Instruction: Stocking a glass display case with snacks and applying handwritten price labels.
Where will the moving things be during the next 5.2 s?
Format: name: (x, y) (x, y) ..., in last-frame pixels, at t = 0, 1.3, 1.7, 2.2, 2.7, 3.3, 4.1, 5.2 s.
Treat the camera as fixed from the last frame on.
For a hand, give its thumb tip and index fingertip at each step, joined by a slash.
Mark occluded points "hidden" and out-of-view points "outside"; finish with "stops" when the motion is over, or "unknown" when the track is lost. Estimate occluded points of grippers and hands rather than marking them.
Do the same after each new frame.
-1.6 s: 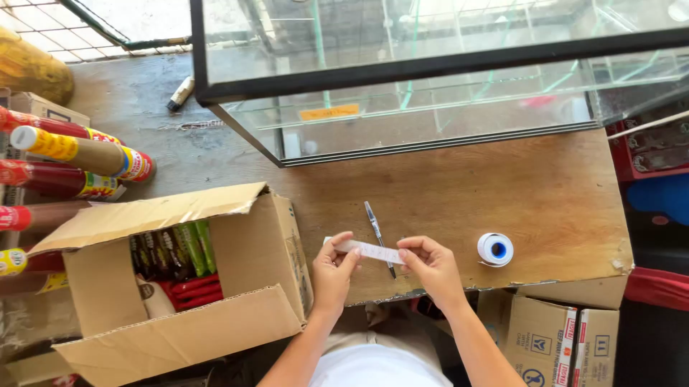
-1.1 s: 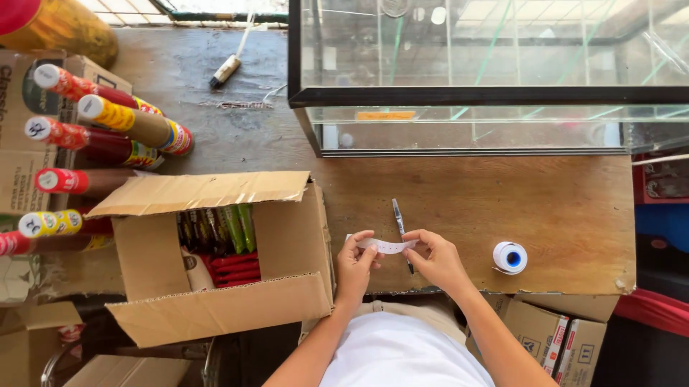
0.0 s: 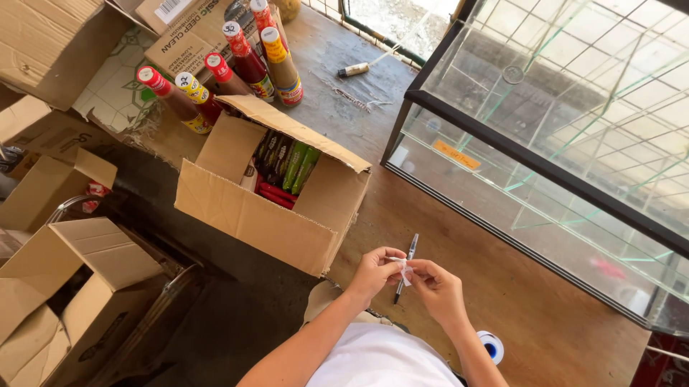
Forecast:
white label strip: (404, 269) (381, 236) (390, 231) (409, 260) (405, 258) (404, 268) stops
pen: (408, 261) (402, 263) (418, 274) (436, 265) (423, 260) (425, 274) (433, 255) (431, 250)
left hand: (401, 263)/(404, 258) (379, 236)/(385, 231) (386, 234)/(382, 221) (396, 276)/(401, 269) (403, 246)/(404, 235) (395, 262)/(400, 248) (387, 266)/(397, 247) (388, 269)/(399, 247)
right hand: (408, 274)/(406, 265) (393, 270)/(408, 254) (414, 274)/(413, 262) (425, 253)/(430, 255) (407, 253)/(406, 249) (409, 281)/(414, 280) (407, 239)/(406, 236) (409, 235)/(405, 237)

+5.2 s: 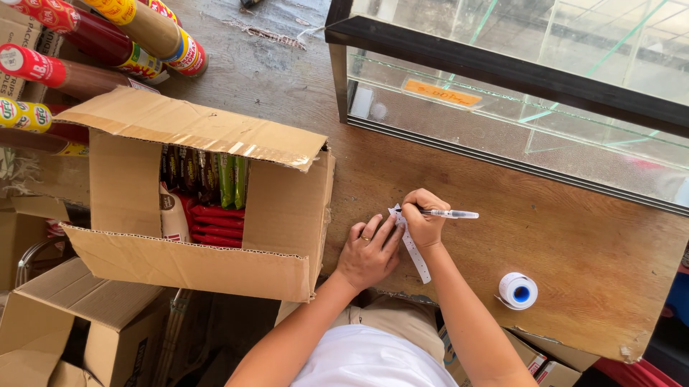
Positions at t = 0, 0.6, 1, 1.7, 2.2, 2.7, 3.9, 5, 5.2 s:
pen: (439, 213) (443, 223) (440, 223) (440, 221) (443, 230) (443, 230) (448, 234) (451, 239) (459, 237)
left hand: (395, 249)/(401, 223) (396, 249)/(401, 225) (395, 249)/(400, 224) (395, 249)/(400, 225) (395, 253)/(407, 231) (396, 253)/(407, 230) (398, 250)/(409, 236) (403, 251)/(413, 241) (410, 258)/(412, 243)
right hand: (409, 202)/(405, 206) (414, 210)/(410, 214) (411, 211)/(408, 213) (413, 211)/(409, 214) (415, 218)/(411, 220) (415, 217)/(412, 219) (419, 222)/(416, 225) (422, 228)/(420, 231) (427, 228)/(423, 230)

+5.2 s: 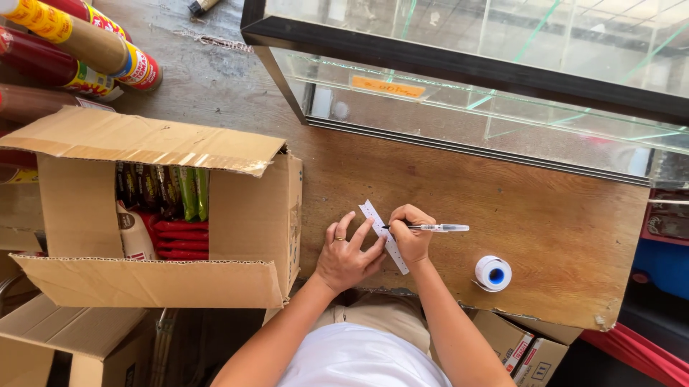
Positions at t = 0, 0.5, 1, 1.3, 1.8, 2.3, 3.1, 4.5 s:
white label strip: (385, 236) (382, 232) (381, 233) (381, 233) (381, 233) (381, 234) (380, 232) (374, 268)
pen: (428, 227) (429, 228) (429, 228) (430, 228) (421, 229) (417, 227) (419, 230) (383, 188)
left hand: (383, 253)/(383, 237) (385, 250)/(379, 233) (386, 249)/(379, 235) (384, 245)/(379, 234) (386, 246)/(379, 232) (385, 246)/(379, 231) (387, 249)/(385, 233) (364, 294)/(363, 277)
right hand: (398, 222)/(393, 224) (398, 220)/(394, 222) (398, 220)/(394, 222) (400, 220)/(394, 221) (392, 219)/(389, 221) (389, 218)/(387, 220) (391, 222)/(389, 224) (387, 204)/(394, 195)

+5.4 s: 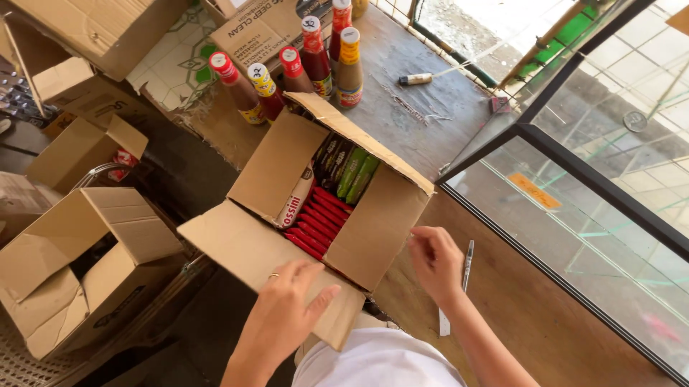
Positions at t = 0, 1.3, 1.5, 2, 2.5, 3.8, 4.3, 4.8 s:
cardboard box of snacks: (323, 199) (332, 205) (328, 207) (316, 229) (321, 229) (322, 228) (322, 218) (324, 210)
left hand: (335, 289)/(317, 266) (245, 188)/(239, 179) (222, 186)/(224, 189) (181, 225)/(179, 227) (241, 199)/(234, 216) (235, 199)/(233, 211) (244, 174)/(240, 188) (253, 164)/(243, 179)
right hand: (416, 237)/(418, 231) (398, 235)/(422, 220) (401, 239)/(417, 217) (404, 248)/(411, 221) (407, 232)/(432, 207) (376, 186)/(384, 171) (389, 174)/(393, 168) (395, 177)/(400, 165)

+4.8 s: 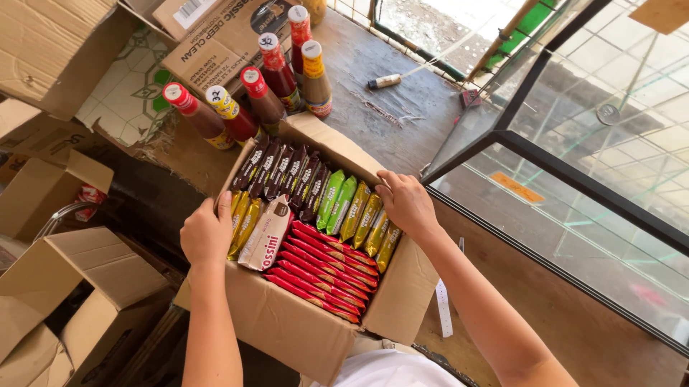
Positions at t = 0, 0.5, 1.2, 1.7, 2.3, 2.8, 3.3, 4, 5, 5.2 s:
white label strip: (444, 307) (444, 307) (455, 296) (446, 306) (420, 306) (431, 297) (419, 311) (310, 204) (306, 219) (354, 237)
green Fudgee Barr snack pack: (329, 199) (329, 199) (329, 199) (329, 199) (329, 199) (329, 199) (329, 199) (329, 199) (379, 241) (429, 281)
small white price sticker: hidden hidden hidden hidden hidden hidden (436, 296) (464, 271) (484, 242) (499, 239)
left hand: (227, 193)/(219, 210) (283, 216)/(277, 204) (475, 300)/(466, 279) (473, 306)/(472, 316) (429, 299)/(431, 310) (449, 319)/(446, 284) (437, 298)/(446, 316) (328, 222)/(321, 214) (343, 238)/(350, 236) (389, 264)/(392, 264)
right hand: (379, 186)/(381, 173) (470, 244)/(468, 237) (483, 309)/(489, 286) (484, 335)/(489, 315) (443, 321)/(443, 310) (454, 301)/(451, 293) (442, 306)/(442, 299) (474, 291)/(471, 274) (474, 286)/(485, 249) (483, 292)/(502, 243)

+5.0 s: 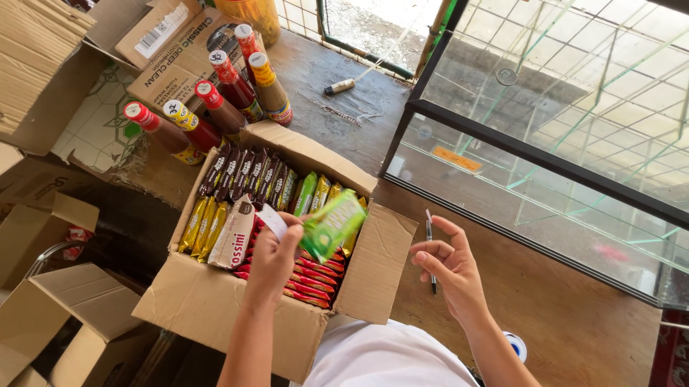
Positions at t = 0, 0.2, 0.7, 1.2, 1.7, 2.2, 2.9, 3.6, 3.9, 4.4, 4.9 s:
white label strip: (272, 221) (323, 233) (371, 249) (373, 252) (375, 253) (375, 251) (378, 237) (354, 254) (352, 263) (359, 253) (362, 249)
green Fudgee Barr snack pack: (332, 226) (379, 255) (401, 265) (400, 269) (401, 262) (400, 260) (424, 224) (447, 124) (447, 128) (446, 117) (440, 127)
small white price sticker: (427, 214) (436, 207) (447, 228) (410, 279) hidden hidden hidden hidden hidden hidden hidden
left hand: (296, 226)/(304, 225) (341, 245)/(345, 246) (394, 266)/(397, 250) (387, 252)/(398, 254) (402, 272)/(402, 252) (404, 271)/(402, 252) (403, 237)/(403, 233) (374, 259)/(380, 257) (375, 271)/(379, 267) (379, 260)/(384, 254) (379, 254)/(385, 248)
right hand: (422, 256)/(431, 222) (426, 257)/(442, 211) (444, 258)/(455, 230) (416, 278)/(415, 279) (413, 269)/(412, 271) (411, 269)/(413, 262) (446, 224)/(445, 210) (461, 126)/(465, 128) (457, 126)/(468, 139) (460, 118)/(465, 120) (455, 133)/(464, 145)

